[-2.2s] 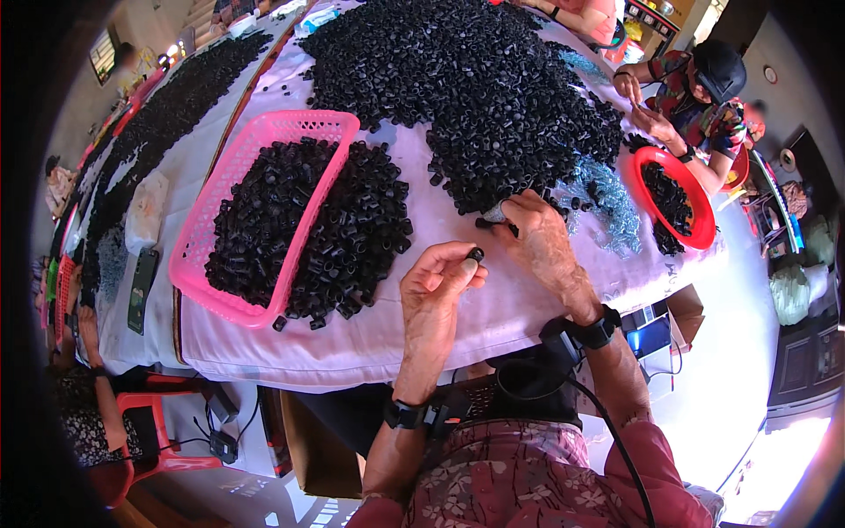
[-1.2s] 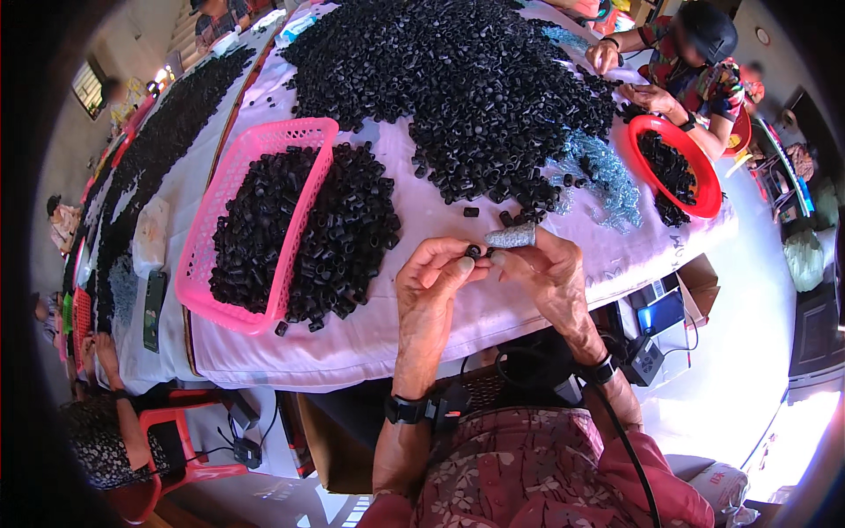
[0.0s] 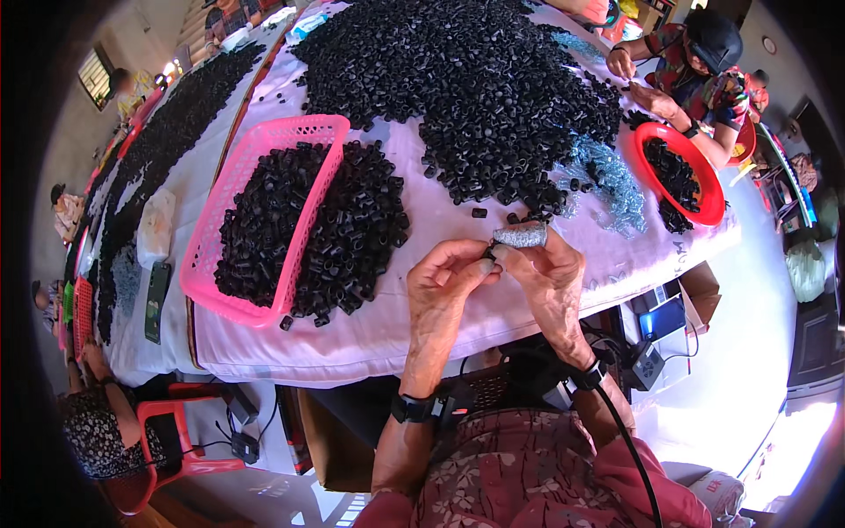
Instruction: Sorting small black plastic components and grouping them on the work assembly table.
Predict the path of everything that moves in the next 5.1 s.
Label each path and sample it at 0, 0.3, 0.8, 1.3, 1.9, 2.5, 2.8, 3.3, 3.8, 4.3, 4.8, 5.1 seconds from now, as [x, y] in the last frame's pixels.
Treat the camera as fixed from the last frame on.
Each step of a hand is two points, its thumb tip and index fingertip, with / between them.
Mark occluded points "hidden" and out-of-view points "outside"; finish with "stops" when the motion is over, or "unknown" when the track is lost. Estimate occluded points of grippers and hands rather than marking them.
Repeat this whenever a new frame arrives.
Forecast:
small black plastic cap: [488, 253] [490, 253] [485, 251] [478, 253] [475, 252] [489, 255] [488, 256] [497, 265] [499, 264] [500, 262] [397, 249] [237, 227]
left hand: [484, 263]/[485, 246] [487, 262]/[486, 247] [486, 261]/[484, 248] [478, 261]/[477, 249] [473, 258]/[470, 245] [477, 265]/[480, 253] [477, 263]/[480, 252] [488, 272]/[490, 263] [499, 269]/[499, 259] [489, 268]/[489, 257] [391, 265]/[381, 250] [245, 232]/[231, 216]
right hand: [504, 252]/[504, 240] [501, 252]/[507, 244] [494, 253]/[499, 238] [495, 253]/[497, 243] [492, 247]/[494, 238] [489, 280]/[512, 260] [489, 282]/[526, 259] [486, 283]/[515, 269] [491, 281]/[517, 274] [495, 281]/[524, 270] [534, 261]/[553, 275] [549, 247]/[551, 270]

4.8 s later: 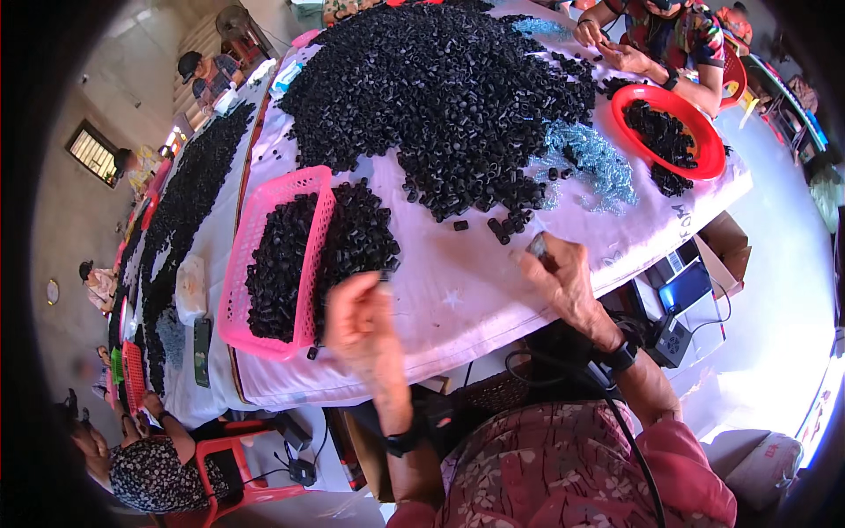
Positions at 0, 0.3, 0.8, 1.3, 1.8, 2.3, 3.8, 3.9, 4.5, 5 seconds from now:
small black plastic cap: [385, 276] [256, 281] hidden hidden hidden hidden hidden hidden hidden hidden
left hand: [384, 291]/[372, 279] [263, 284]/[248, 274] [505, 254]/[510, 217] [473, 275]/[477, 245] [472, 278]/[471, 252] [469, 274]/[468, 252] [489, 291]/[489, 272] [491, 291]/[492, 274] [498, 296]/[497, 282] [503, 293]/[504, 283]
right hand: [517, 261]/[544, 269] [529, 245]/[540, 265] [597, 216]/[583, 238] [579, 219]/[573, 202] [583, 226]/[583, 220] [568, 246]/[572, 241] [530, 275]/[525, 244] [523, 276]/[517, 246] [520, 291]/[513, 277] [523, 288]/[520, 274]

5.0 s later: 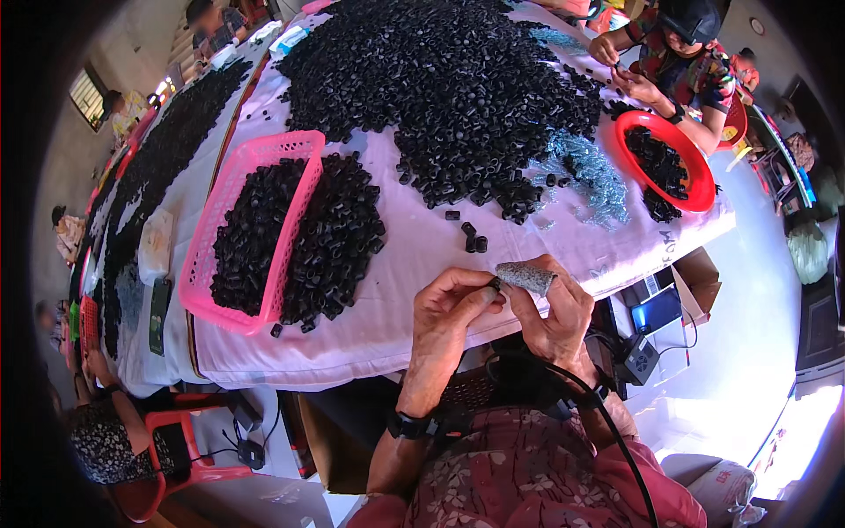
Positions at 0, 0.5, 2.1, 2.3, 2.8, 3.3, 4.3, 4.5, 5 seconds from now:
small black plastic cap: [495, 282] [466, 257] [475, 259] [480, 261] [486, 265] [481, 261] [489, 267] [490, 268] [496, 271]
left hand: [489, 291]/[491, 281] [459, 264]/[462, 248] [467, 267]/[469, 252] [473, 270]/[473, 254] [479, 275]/[480, 260] [477, 270]/[479, 254] [482, 273]/[485, 261] [485, 275]/[486, 261] [489, 281]/[490, 267]
right hand: [512, 288]/[513, 273] [550, 238]/[550, 226] [508, 266]/[503, 247] [506, 265]/[504, 242] [508, 266]/[497, 249] [499, 260]/[493, 245] [505, 277]/[516, 269] [506, 279]/[516, 269] [505, 292]/[520, 276]

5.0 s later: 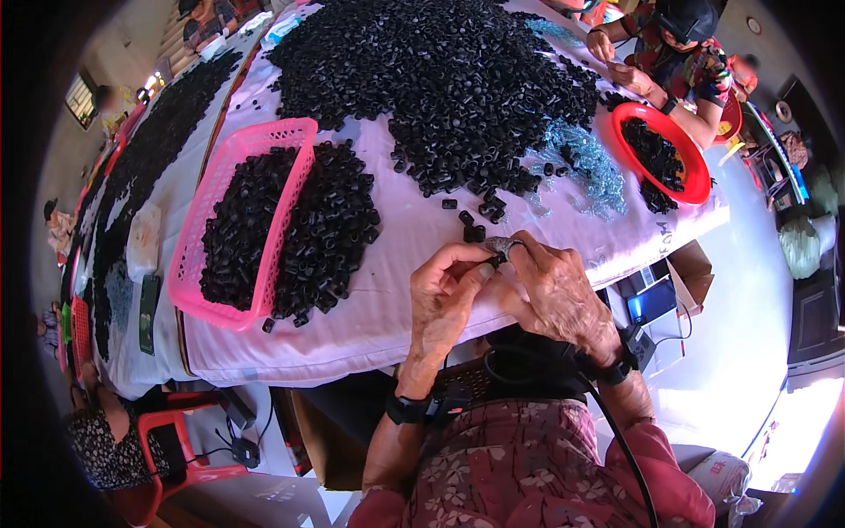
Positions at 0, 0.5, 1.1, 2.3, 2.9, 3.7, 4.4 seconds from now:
small black plastic cap: [496, 260] [497, 259] [495, 253] [475, 249] [474, 251] [486, 250] [483, 254]
left hand: [488, 270]/[490, 256] [489, 267]/[488, 254] [486, 264]/[485, 251] [470, 252]/[474, 240] [468, 259]/[470, 240] [477, 260]/[474, 246] [477, 262]/[478, 246]
right hand: [505, 282]/[521, 266] [482, 277]/[511, 261] [480, 274]/[511, 261] [502, 269]/[504, 264] [504, 261]/[498, 243] [510, 251]/[502, 235] [501, 251]/[497, 238]

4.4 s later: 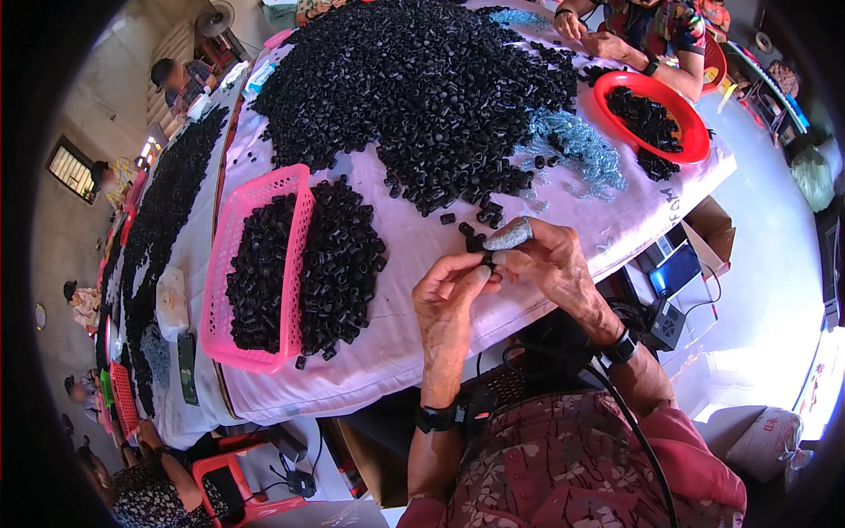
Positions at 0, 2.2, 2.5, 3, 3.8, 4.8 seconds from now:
small black plastic cap: [487, 261] hidden hidden hidden [483, 266] [418, 265]
left hand: [483, 270]/[481, 255] [493, 270]/[496, 260] [492, 269]/[493, 259] [495, 269]/[494, 259] [487, 278]/[482, 261] [419, 271]/[411, 259]
right hand: [503, 256]/[498, 244] [506, 285]/[518, 271] [501, 286]/[512, 266] [496, 286]/[512, 264] [495, 284]/[510, 263] [478, 222]/[479, 219]

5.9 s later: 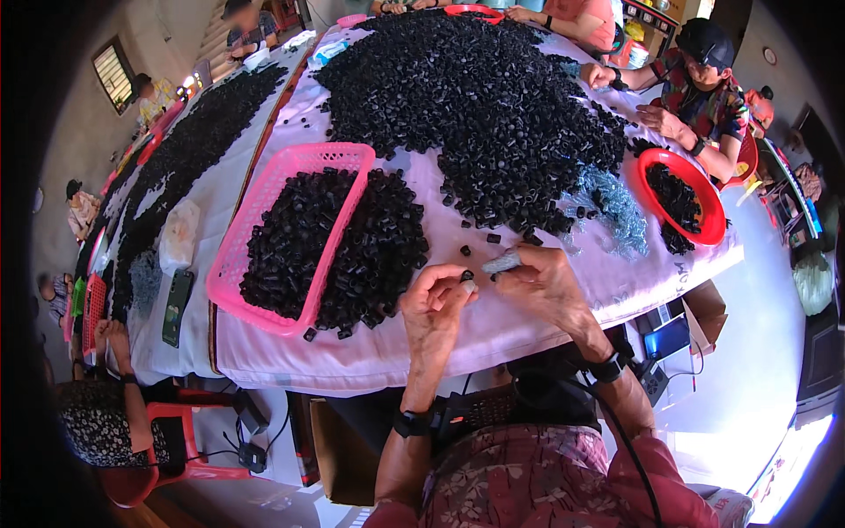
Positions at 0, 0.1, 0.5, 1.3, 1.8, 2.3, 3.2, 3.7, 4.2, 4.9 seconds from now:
small black plastic cap: [467, 276] [476, 279] [467, 268] [474, 270] [514, 270] [510, 273] [526, 284] [524, 288] [523, 291] [514, 282]
tiny black plastic insert: [495, 277] [503, 281] [477, 316] [477, 316] [477, 316] [535, 302] hidden hidden hidden hidden
left hand: [467, 285]/[464, 271] [476, 288]/[472, 272] [473, 278]/[469, 265] [472, 278]/[468, 264] [510, 278]/[510, 264] [507, 282]/[505, 264] [520, 296]/[519, 278] [521, 296]/[521, 282] [520, 297]/[518, 287] [506, 290]/[507, 279]
right hand: [504, 282]/[501, 274] [513, 288]/[506, 274] [534, 294]/[529, 282] [532, 309]/[535, 303] [552, 297]/[563, 297] [546, 308]/[548, 301] [543, 286]/[541, 269] [538, 289]/[540, 279] [536, 287]/[541, 288] [528, 293]/[533, 279]

